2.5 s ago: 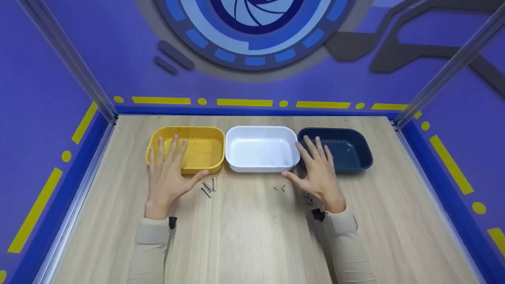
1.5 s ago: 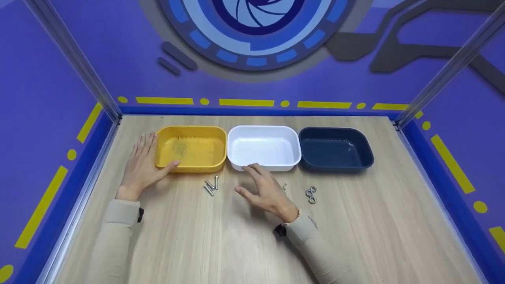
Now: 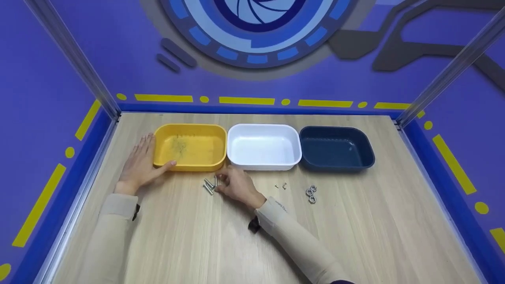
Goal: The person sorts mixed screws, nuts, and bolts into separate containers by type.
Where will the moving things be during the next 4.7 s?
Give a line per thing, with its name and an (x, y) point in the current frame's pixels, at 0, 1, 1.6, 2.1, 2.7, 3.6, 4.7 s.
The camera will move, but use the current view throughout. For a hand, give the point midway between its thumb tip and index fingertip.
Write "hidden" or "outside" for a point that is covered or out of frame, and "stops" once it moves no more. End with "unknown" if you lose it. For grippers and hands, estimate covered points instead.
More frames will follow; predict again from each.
long silver bolt: (215, 181) (220, 181) (221, 177) (219, 178) (218, 178) (202, 150) (206, 144)
right hand: (218, 186) (222, 187) (227, 184) (225, 183) (225, 182) (211, 154) (202, 129)

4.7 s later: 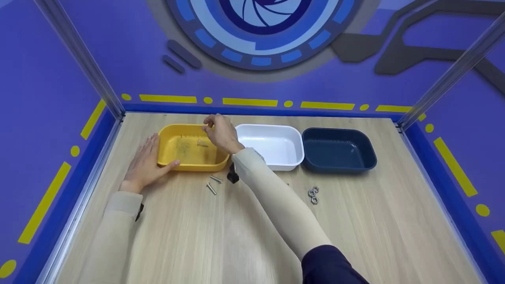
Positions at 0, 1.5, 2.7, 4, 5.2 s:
long silver bolt: (215, 179) (215, 179) (215, 178) (215, 179) (209, 170)
right hand: (206, 129) (221, 156) (222, 182) (222, 183) (216, 174)

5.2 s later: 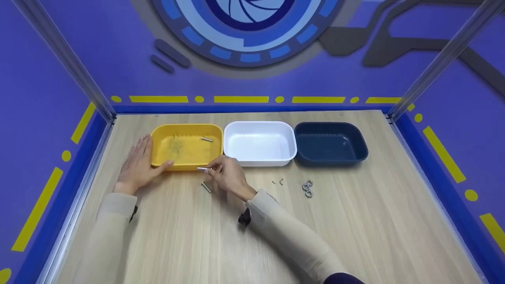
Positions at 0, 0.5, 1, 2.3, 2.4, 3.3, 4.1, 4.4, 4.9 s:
long silver bolt: (203, 169) (199, 153) (197, 144) (190, 141) stops
right hand: (210, 172) (207, 158) (204, 149) (206, 140) (206, 142) (205, 160) (208, 183) (208, 190) (208, 192)

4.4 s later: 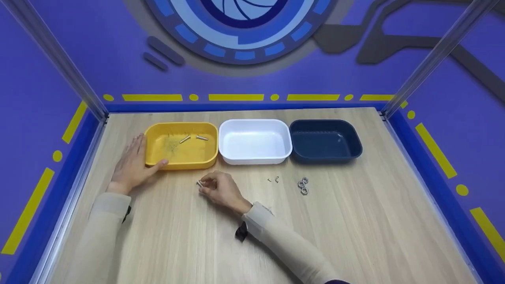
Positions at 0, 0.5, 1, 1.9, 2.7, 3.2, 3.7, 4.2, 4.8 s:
long silver bolt: (201, 185) (201, 186) (199, 186) (198, 186) (192, 177) (191, 163) (188, 156) (186, 148) (188, 137)
right hand: (204, 189) (204, 191) (205, 190) (205, 189) (198, 180) (197, 167) (195, 160) (192, 151) (195, 141)

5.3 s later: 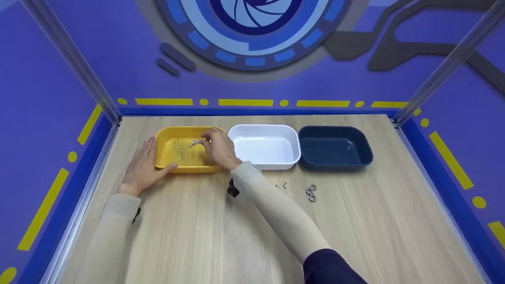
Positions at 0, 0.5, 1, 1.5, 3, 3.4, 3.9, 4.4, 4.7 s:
long silver bolt: (197, 141) (207, 145) stops
right hand: (204, 143) (205, 141) (209, 144) (221, 144) (282, 169) (285, 176) (286, 183) (287, 187) (287, 187)

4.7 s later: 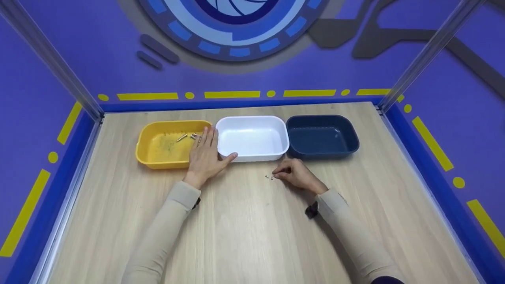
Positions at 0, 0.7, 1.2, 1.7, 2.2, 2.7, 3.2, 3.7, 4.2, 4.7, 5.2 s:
tiny dark screw: (274, 174) (274, 174) (272, 174) (265, 165) (258, 150) (251, 133) (252, 127) (246, 135) stops
right hand: (277, 178) (277, 178) (275, 177) (269, 170) (262, 153) (254, 136) (255, 129) (254, 127) (256, 129) (260, 134) (263, 143)

